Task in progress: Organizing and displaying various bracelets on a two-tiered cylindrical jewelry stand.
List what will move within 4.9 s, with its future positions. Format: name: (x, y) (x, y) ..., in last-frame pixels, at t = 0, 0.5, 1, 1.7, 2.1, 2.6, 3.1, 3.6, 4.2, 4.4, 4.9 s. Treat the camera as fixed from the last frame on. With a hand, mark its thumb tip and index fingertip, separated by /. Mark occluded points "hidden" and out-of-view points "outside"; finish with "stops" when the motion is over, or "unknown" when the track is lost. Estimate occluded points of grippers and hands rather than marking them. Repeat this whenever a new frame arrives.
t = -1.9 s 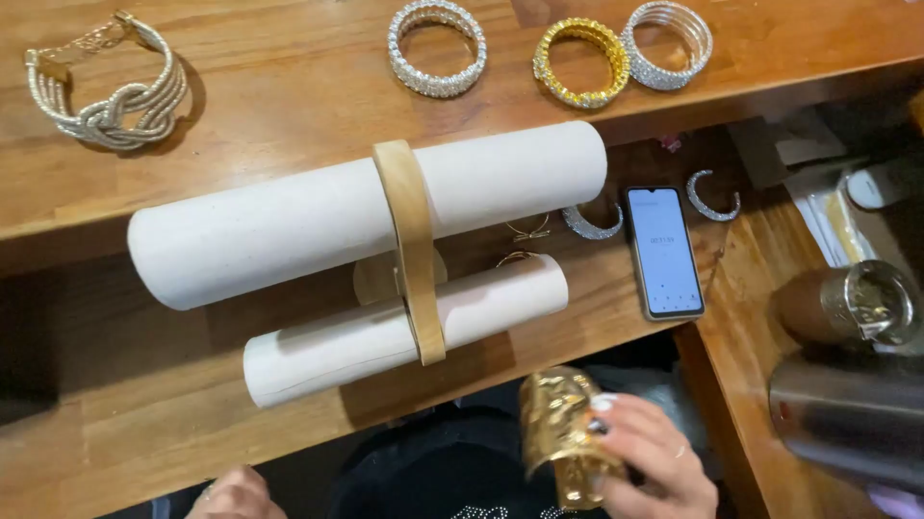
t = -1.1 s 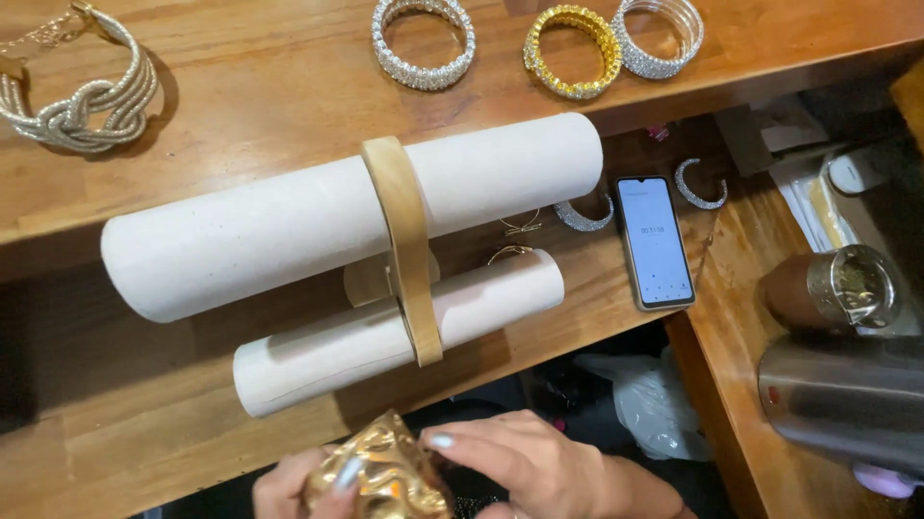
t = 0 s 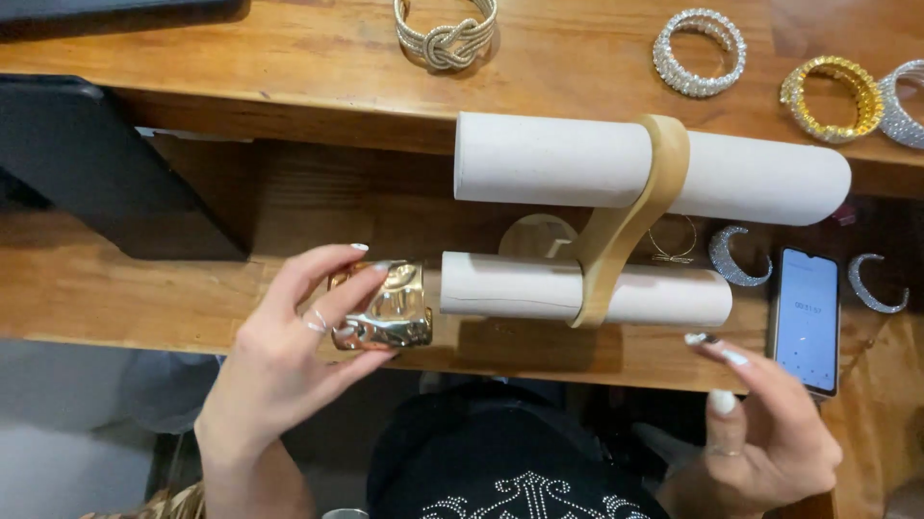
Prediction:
wide hammered gold cuff: (384, 306) (386, 303) (469, 303) (490, 297) (510, 300) stops
yellow gold rhinestone bracelet: (832, 98) (832, 98) (832, 98) (832, 98) (832, 98) (832, 98) (808, 117) (806, 291) (706, 307) (700, 305) (694, 310)
left hand: (385, 345)/(376, 275) (402, 334)/(394, 269) (468, 340)/(461, 274) (486, 353)/(477, 280) (461, 355)/(425, 257) (413, 335)/(398, 312) (404, 374)/(409, 352) (403, 322)/(372, 269) (449, 319)/(423, 261) stops
right hand: (718, 391)/(733, 357) (604, 347)/(654, 284) (606, 335)/(633, 294) (624, 344)/(653, 299) (646, 343)/(673, 303) outside (801, 162)/(801, 142) (816, 299)/(824, 306) (709, 348)/(716, 304) (719, 336)/(716, 311) (732, 342)/(729, 281)

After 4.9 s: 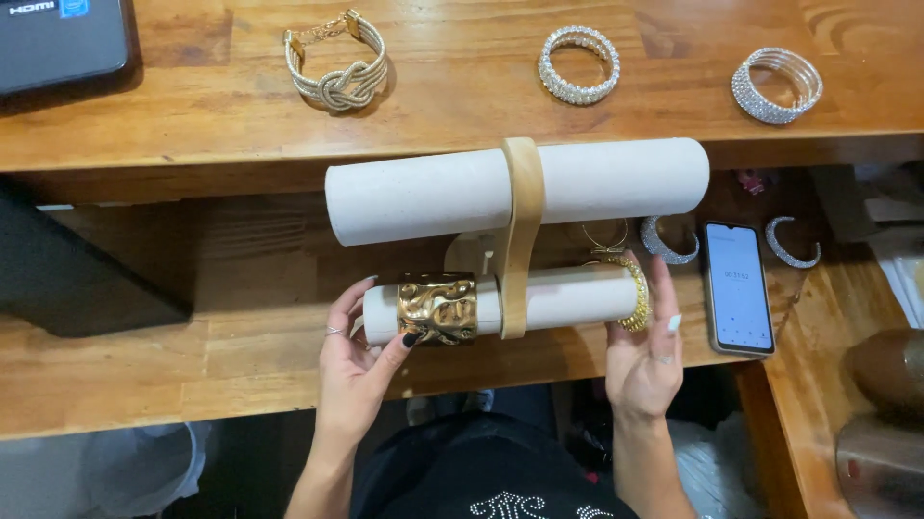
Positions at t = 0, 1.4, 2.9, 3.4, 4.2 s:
yellow gold rhinestone bracelet: (634, 291) (571, 297) (541, 300) stops
left hand: (406, 338)/(371, 282) (418, 344)/(387, 291) (376, 338)/(351, 279) (364, 384)/(360, 372) (556, 447)/(542, 367)
right hand: (669, 317)/(662, 260) (586, 320)/(563, 257) (640, 321)/(644, 305) (606, 319)/(613, 296) (596, 428)/(578, 389)

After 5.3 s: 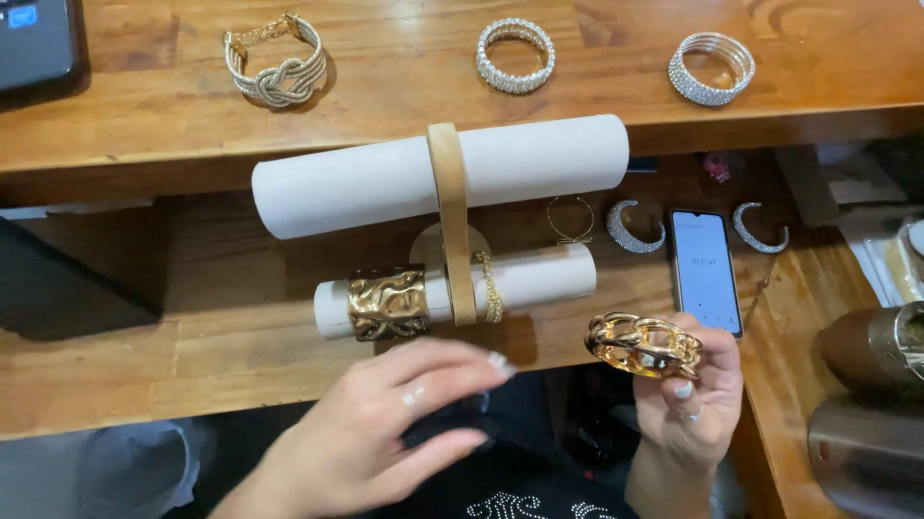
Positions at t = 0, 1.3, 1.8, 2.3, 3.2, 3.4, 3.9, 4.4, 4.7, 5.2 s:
gold chain-link bangle: (644, 345) (569, 304) (547, 308) (535, 314) (544, 305) (542, 298) (537, 291) stops
silver multi-row rhinestone bracelet: (710, 68) (710, 68) (710, 68) (710, 68) (710, 68) (710, 68) (710, 68) (710, 68) (710, 68) (747, 131)
left hand: (476, 439)/(500, 377) (562, 258)/(568, 268) (539, 266)/(558, 250) (534, 272)/(537, 271) (381, 329)/(330, 265) (410, 351)/(375, 276) (409, 355)/(366, 272) (408, 352)/(350, 270) (362, 401)/(345, 350) (345, 404)/(358, 381)
right hand: (676, 383)/(687, 343) (547, 340)/(588, 320) (524, 330)/(562, 311) (521, 331)/(552, 317) (525, 323)/(544, 275) (527, 320)/(542, 274) (521, 326)/(537, 279) (643, 292)/(650, 285) (712, 110)/(762, 63) (766, 136)/(772, 136)

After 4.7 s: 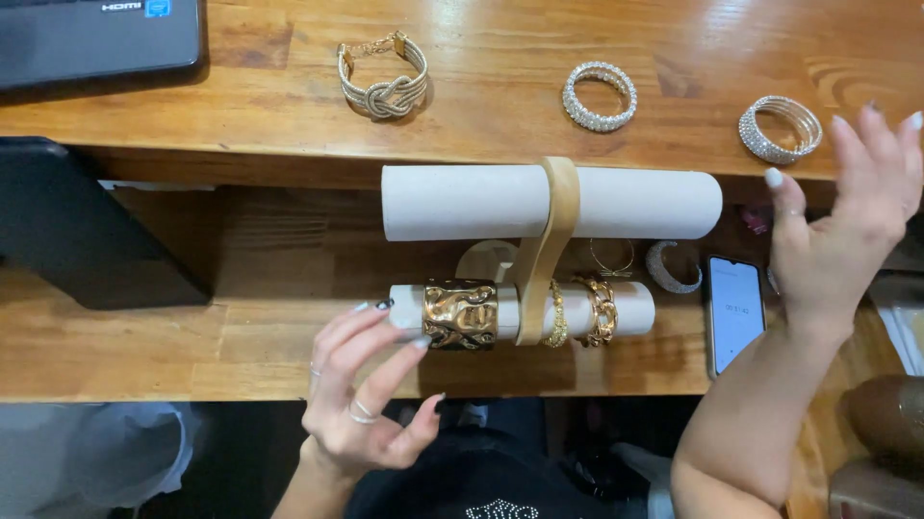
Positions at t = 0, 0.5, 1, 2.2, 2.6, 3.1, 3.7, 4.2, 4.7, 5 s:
silver multi-row rhinestone bracelet: (780, 130) (810, 187) (741, 201) (673, 207) (635, 203) (621, 202) stops
gold rope knot bracelet: (383, 78) (383, 78) (383, 78) (383, 78) (383, 78) (383, 78) (285, 95) (423, 190) (432, 202) (431, 204)
left hand: (433, 400)/(419, 349) (419, 401)/(427, 380) (416, 291)/(366, 246) (426, 240)/(380, 170) (433, 243)/(384, 163) (364, 160)/(308, 86) (311, 102)/(303, 99) (395, 219)/(415, 209) (410, 218)/(383, 159) (406, 215)/(424, 176)
right hand: (780, 164)/(834, 127) (830, 195)/(833, 195) (768, 194)/(765, 200) (653, 253)/(688, 170) (614, 251)/(639, 167) (613, 253)/(641, 172) (639, 255)/(660, 210) (648, 244)/(682, 198) stops

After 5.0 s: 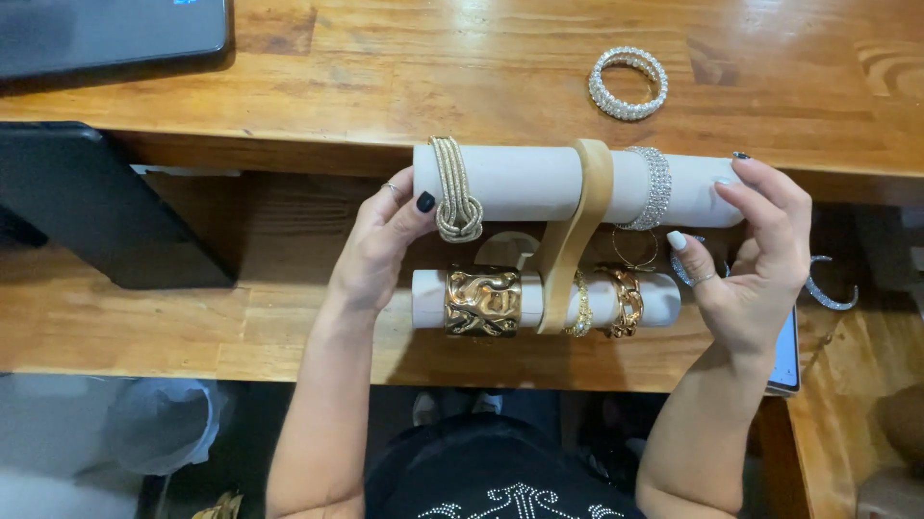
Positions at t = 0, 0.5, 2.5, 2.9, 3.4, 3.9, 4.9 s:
gold rope knot bracelet: (455, 192) (470, 197) (530, 189) stops
silver crystal beaded bracelet: (628, 82) (628, 82) (836, 264) (529, 383) (374, 290) (406, 192) (417, 183)
left hand: (430, 202)/(449, 163) (458, 255)/(461, 148) (593, 426)/(566, 393) (521, 424)/(529, 366) (405, 328)/(358, 306) (417, 236)/(391, 147) (421, 232)/(407, 149)
right hand: (677, 234)/(722, 187) (679, 239)/(728, 183) (861, 361)/(850, 334) (573, 432)/(560, 409) (610, 344)/(638, 310) (702, 228)/(770, 165) (652, 227)/(725, 171)

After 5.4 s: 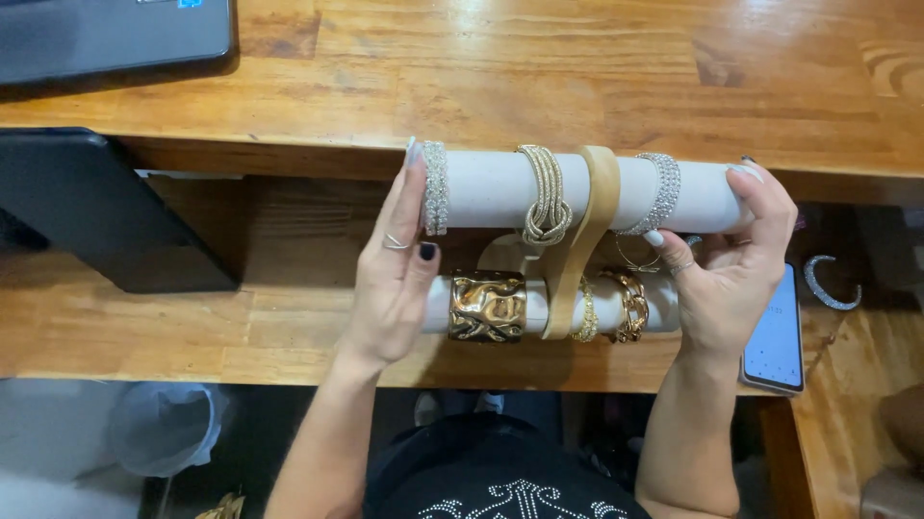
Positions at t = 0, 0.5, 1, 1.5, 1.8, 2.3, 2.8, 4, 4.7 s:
silver crystal beaded bracelet: (435, 189) (468, 195) stops
thin gold bow bangle: (638, 252) (638, 252) (638, 252) (638, 252) (681, 246) (766, 233) (757, 222) (717, 209) (702, 213)
left hand: (431, 240)/(422, 168) (473, 233)/(424, 146) (481, 235)/(435, 138) (483, 240)/(439, 157) (472, 237)/(419, 158) (414, 200)/(408, 148) stops
right hand: (655, 233)/(734, 180) (652, 239)/(731, 181) (707, 236)/(770, 171) (686, 261)/(695, 246) (651, 268)/(651, 262) (780, 238)/(780, 237) (766, 246)/(761, 229) (700, 246)/(734, 164) (662, 249)/(707, 169)

